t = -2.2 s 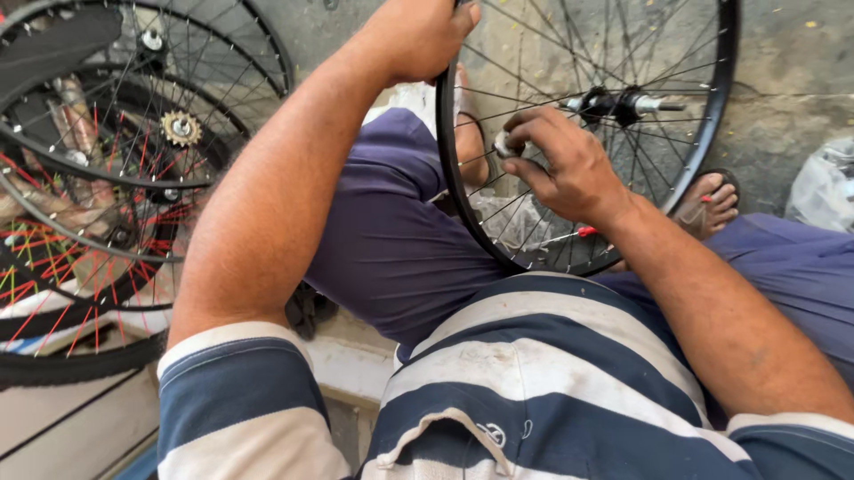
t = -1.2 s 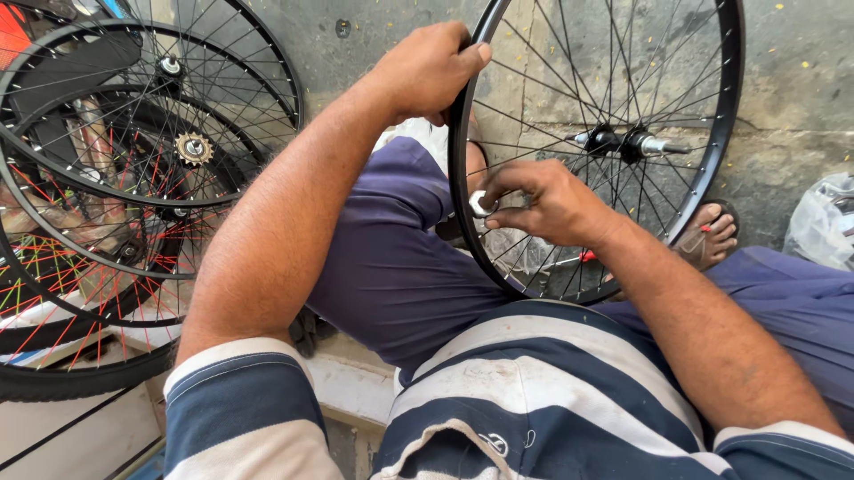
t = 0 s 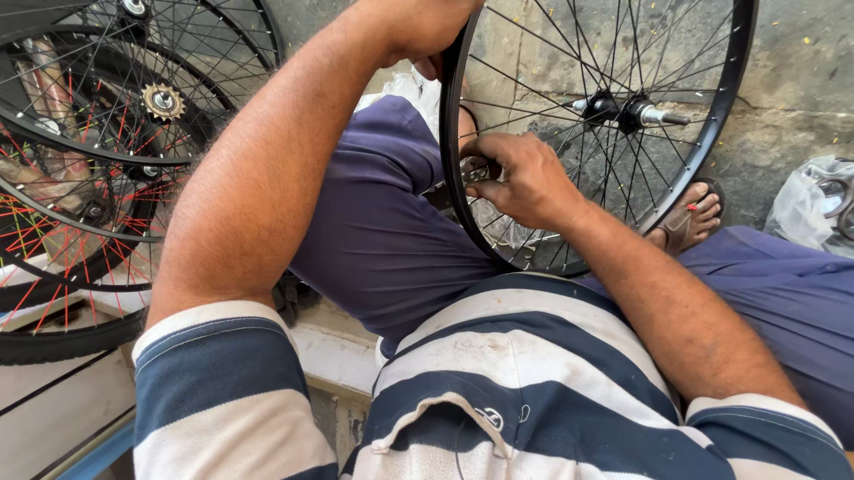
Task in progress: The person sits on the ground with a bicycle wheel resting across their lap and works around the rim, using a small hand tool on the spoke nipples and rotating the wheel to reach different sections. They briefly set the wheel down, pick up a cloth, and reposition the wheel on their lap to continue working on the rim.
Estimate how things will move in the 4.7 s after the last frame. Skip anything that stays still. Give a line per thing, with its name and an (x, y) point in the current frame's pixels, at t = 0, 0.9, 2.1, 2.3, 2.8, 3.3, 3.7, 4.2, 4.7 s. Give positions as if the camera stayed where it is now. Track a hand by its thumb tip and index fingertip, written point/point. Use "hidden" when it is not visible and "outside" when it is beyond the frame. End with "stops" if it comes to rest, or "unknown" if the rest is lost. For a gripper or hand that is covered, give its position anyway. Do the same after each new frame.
black bicycle wheel with black spokes: (610, 111) (580, 103) (589, 110) (590, 107) (592, 108) (597, 106) (599, 106) (600, 104) (606, 105)
small round metal spoke wrench: (478, 171) (492, 222) (457, 165) (474, 168) (465, 178) (473, 174) (473, 173) (473, 173) (483, 190)
left hand: outside/(460, 47) outside (474, 10)/(456, 27) (478, 11)/(456, 15) (483, 7)/(460, 11) (483, 9)/(467, 37) (479, 11)/(460, 36) (480, 7)/(467, 26) (481, 28)/(462, 44)
right hand: (470, 190)/(466, 151) (487, 229)/(493, 219) (476, 179)/(470, 165) (462, 184)/(465, 155) (469, 183)/(467, 156) (470, 193)/(467, 161) (479, 185)/(479, 166) (467, 196)/(459, 160) (484, 203)/(485, 188)

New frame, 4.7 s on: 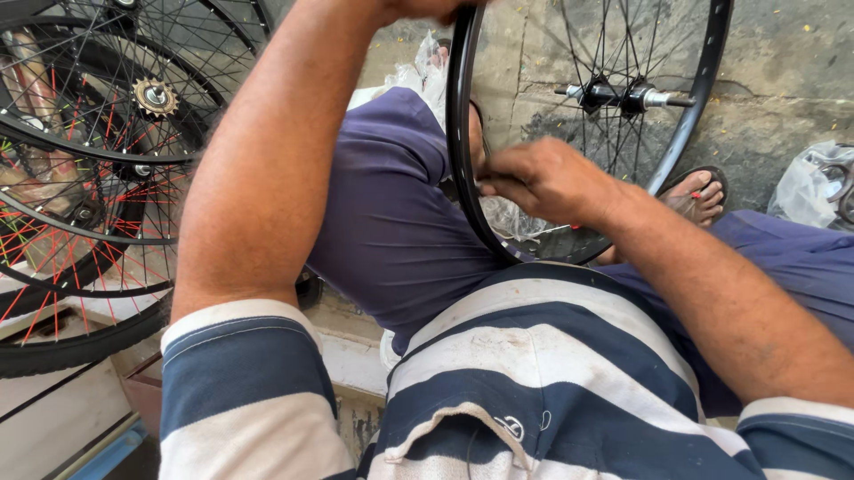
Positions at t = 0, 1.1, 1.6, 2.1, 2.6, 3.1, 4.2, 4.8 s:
small round metal spoke wrench: (484, 184) (481, 182) (483, 183) (483, 180) (492, 184) (506, 184) (491, 181) (491, 181)
left hand: (480, 20)/(460, 37) (488, 0)/(474, 15) (489, 8)/(479, 32) (466, 36)/(465, 54) (485, 41)/(473, 60) (492, 16)/(471, 41) (497, 22)/(473, 55) (501, 25)/(489, 46)
right hand: (486, 196)/(486, 181) (478, 195)/(477, 166) (476, 203)/(465, 165) (489, 204)/(499, 179) (486, 197)/(487, 168) (515, 206)/(519, 187) (498, 200)/(498, 162) (508, 200)/(508, 181)

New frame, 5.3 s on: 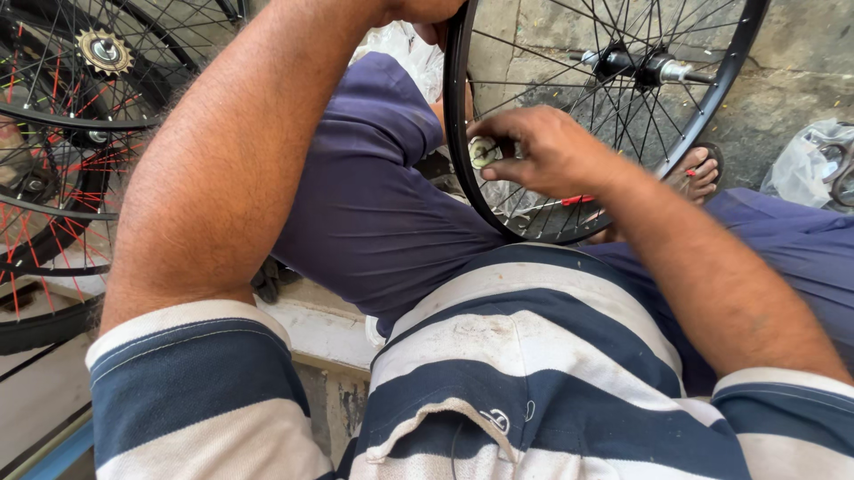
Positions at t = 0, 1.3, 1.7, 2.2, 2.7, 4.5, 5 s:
small round metal spoke wrench: (483, 151) (480, 152) (509, 146) (471, 148) (481, 153) (483, 154) (499, 155)
left hand: outside/(450, 9) outside/(449, 10) outside/(458, 10) outside/(463, 3) outside unknown
right hand: (482, 169)/(475, 135) (481, 180)/(482, 160) (511, 172)/(520, 157) (479, 159)/(479, 146) (484, 169)/(489, 140) (482, 168)/(475, 138) (506, 182)/(507, 161)

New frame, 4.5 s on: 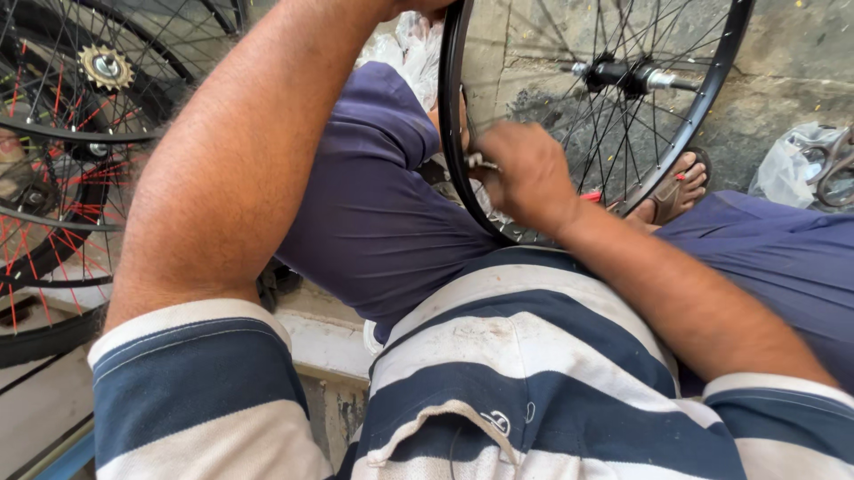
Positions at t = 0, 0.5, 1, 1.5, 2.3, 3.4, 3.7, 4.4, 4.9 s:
right hand: (477, 176)/(470, 146) (501, 189)/(502, 168) (477, 168)/(478, 151) (475, 173)/(477, 141) (483, 170)/(491, 141) (482, 170)/(475, 137) (476, 159)/(476, 142) (476, 169)/(467, 131) (480, 169)/(481, 154)

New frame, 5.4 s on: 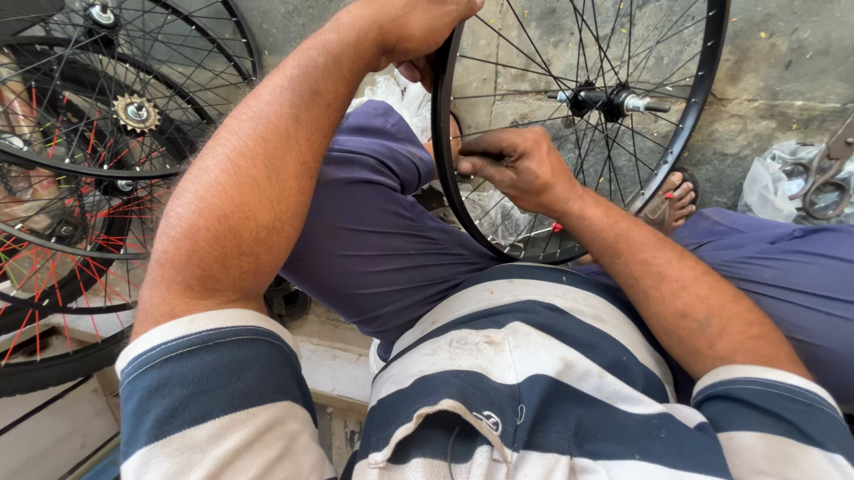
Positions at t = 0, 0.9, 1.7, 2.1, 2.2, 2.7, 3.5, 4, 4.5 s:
small round metal spoke wrench: (463, 173) (469, 169) (464, 173) (469, 172) (469, 169) (465, 168) (469, 186) (487, 138) (469, 159)
left hand: (472, 1)/(454, 50) outside/(453, 30) (472, 7)/(458, 47) (481, 4)/(461, 52) (480, 3)/(459, 51) (452, 36)/(443, 61) outside (468, 21)/(445, 48) (452, 37)/(443, 54)
right hand: (469, 171)/(468, 157) (467, 189)/(459, 160) (470, 189)/(478, 170) (469, 195)/(460, 161) (468, 191)/(460, 158) (472, 189)/(479, 164) (466, 201)/(461, 171) (482, 165)/(484, 146) (469, 172)/(471, 139)

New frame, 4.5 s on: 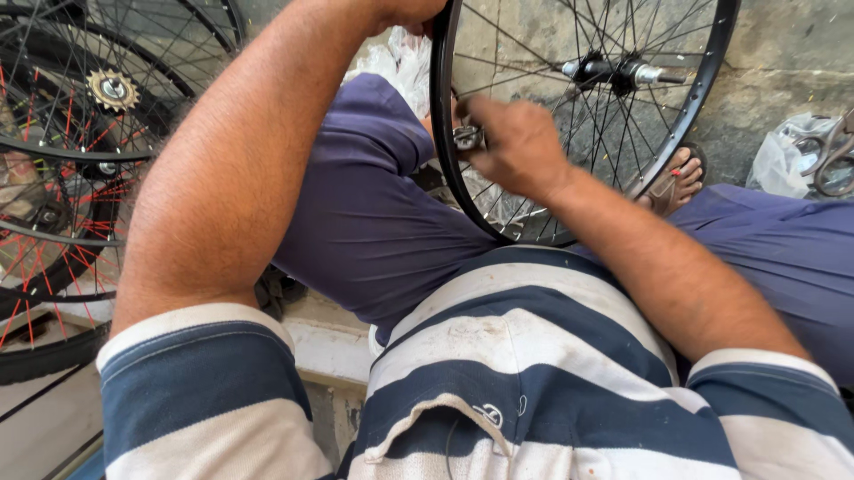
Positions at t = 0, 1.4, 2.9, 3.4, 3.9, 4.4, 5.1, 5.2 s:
black bicycle wheel with black spokes: (599, 72) (599, 72) (603, 72) (603, 72) (615, 60) (609, 61) (591, 63) (591, 62)
small round metal spoke wrench: (467, 136) (474, 138) (472, 140) (471, 144) (494, 184) (469, 137) (471, 146) (478, 144)
left hand: (448, 2)/(439, 21) outside/(445, 17) outside/(448, 20) outside outside/(457, 0) outside outside outside
right hand: (467, 149)/(469, 115) (468, 152)/(471, 121) (471, 154)/(462, 121) (471, 162)/(470, 145) (495, 194)/(501, 176) (468, 145)/(470, 130) (474, 166)/(474, 139) (476, 161)/(477, 129)

